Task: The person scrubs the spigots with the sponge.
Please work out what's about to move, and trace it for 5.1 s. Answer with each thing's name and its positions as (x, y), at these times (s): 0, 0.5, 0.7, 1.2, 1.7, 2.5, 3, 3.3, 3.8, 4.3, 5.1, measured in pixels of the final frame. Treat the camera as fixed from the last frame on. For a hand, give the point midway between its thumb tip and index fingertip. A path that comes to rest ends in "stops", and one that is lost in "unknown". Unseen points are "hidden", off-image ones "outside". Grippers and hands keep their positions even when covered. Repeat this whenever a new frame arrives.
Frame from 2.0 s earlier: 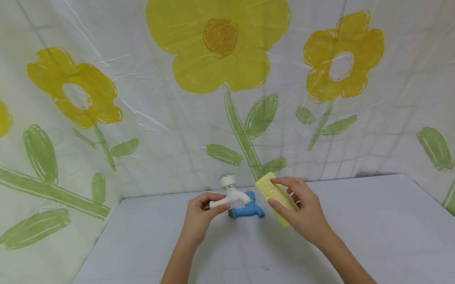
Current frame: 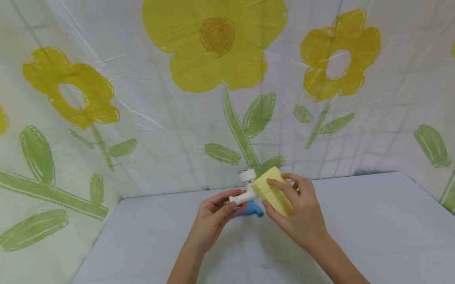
white plastic spigot: (248, 192) (252, 193) (247, 201) (247, 201) (244, 198) (249, 177) (250, 178) (250, 180) (240, 196) (243, 205) (245, 205)
yellow sponge: (274, 192) (277, 190) (270, 196) (268, 196) (266, 198) (262, 202) (261, 204) (263, 206) (262, 212) (263, 211) (268, 205)
left hand: (237, 198) (241, 200) (242, 202) (243, 202) (240, 199) (242, 200) (242, 199) (239, 196) (242, 204) (240, 197) (245, 203)
right hand: (264, 194) (266, 193) (261, 196) (260, 198) (258, 198) (254, 204) (252, 206) (253, 202) (253, 197) (257, 196) (265, 190)

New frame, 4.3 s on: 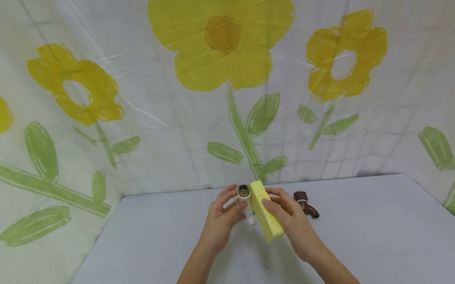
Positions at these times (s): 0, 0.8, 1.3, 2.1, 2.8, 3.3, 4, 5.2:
yellow sponge: (266, 211) (271, 205) (274, 202) (276, 199) (277, 199) (277, 199) (274, 197) (269, 197)
left hand: (243, 197) (248, 203) (252, 207) (242, 199) (232, 190) stops
right hand: (260, 196) (268, 190) (272, 187) (269, 186) (269, 186) (270, 186) (264, 198) (256, 197)

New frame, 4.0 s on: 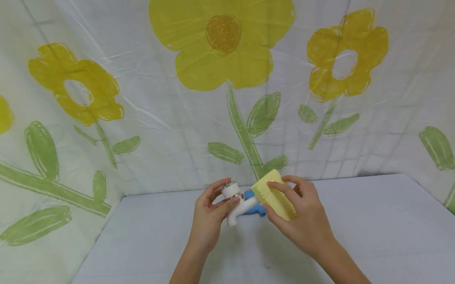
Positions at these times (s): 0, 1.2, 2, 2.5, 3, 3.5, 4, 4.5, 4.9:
white plastic spigot: (239, 207) (241, 206) (234, 196) (236, 197) (238, 200) (239, 199) (241, 198) (237, 193) (236, 193)
yellow sponge: (274, 196) (270, 197) (256, 209) (261, 207) (262, 204) stops
right hand: (265, 198) (256, 197) (248, 211) (249, 210) stops

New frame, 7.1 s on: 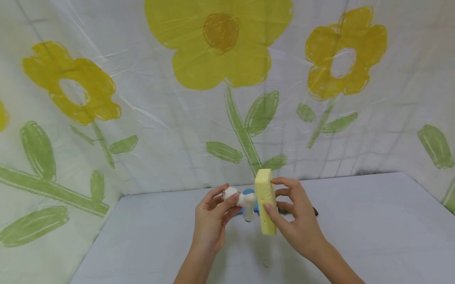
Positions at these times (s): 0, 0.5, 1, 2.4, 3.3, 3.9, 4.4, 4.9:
white plastic spigot: (245, 201) (248, 201) (243, 196) (234, 193) (231, 192) (230, 192) (228, 193) (233, 201)
yellow sponge: (265, 201) (274, 197) (263, 204) (257, 211) (261, 222) (268, 227) (268, 226) (261, 216)
left hand: (232, 190) (235, 197) (224, 194) (219, 190) (214, 188) (214, 186) (213, 183) (226, 189)
right hand: (267, 192) (275, 186) (263, 192) (252, 204) (252, 213) (259, 221) (258, 218) (254, 204)

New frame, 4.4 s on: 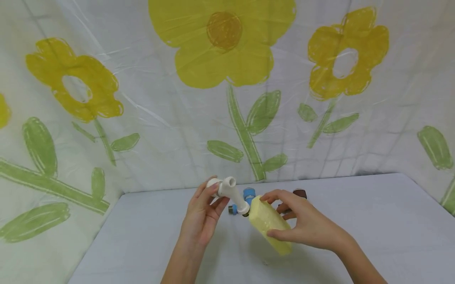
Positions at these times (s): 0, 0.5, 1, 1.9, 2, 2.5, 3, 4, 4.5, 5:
white plastic spigot: (229, 192) (234, 200) (246, 208) (248, 205) (247, 205) (249, 205) (255, 208) (258, 221) (259, 217) (258, 210)
yellow sponge: (269, 225) (262, 215) (261, 206) (268, 197) (267, 197) (268, 196) (272, 193) (283, 193) (284, 192) (284, 183)
left hand: (215, 181) (227, 188) (240, 196) (248, 201) (249, 202) (250, 204) (251, 207) (250, 216) (250, 213) (252, 207)
right hand: (260, 217) (255, 203) (260, 191) (268, 186) (268, 186) (268, 187) (277, 183) (286, 179) stops

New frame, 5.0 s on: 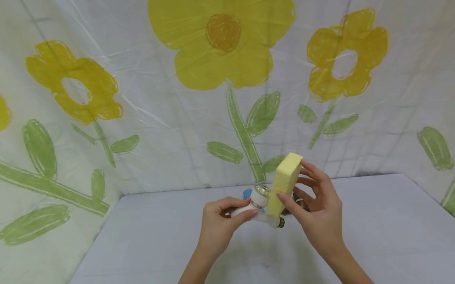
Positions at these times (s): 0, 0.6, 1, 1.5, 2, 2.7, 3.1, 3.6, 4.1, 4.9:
white plastic spigot: (258, 211) (238, 204) (240, 205) (239, 204) (241, 208) (243, 209) (244, 211) (243, 212) (233, 202) (234, 199)
yellow sponge: (284, 185) (273, 198) (273, 200) (273, 204) (274, 212) (276, 213) (279, 216) (281, 220) (266, 210) (269, 209)
left hand: (252, 208) (234, 192) (234, 192) (237, 207) (238, 214) (237, 215) (236, 215) (233, 213) (234, 203) (231, 200)
right hand: (286, 181) (263, 200) (263, 202) (264, 207) (263, 217) (265, 212) (265, 205) (266, 204) (257, 212) (262, 209)

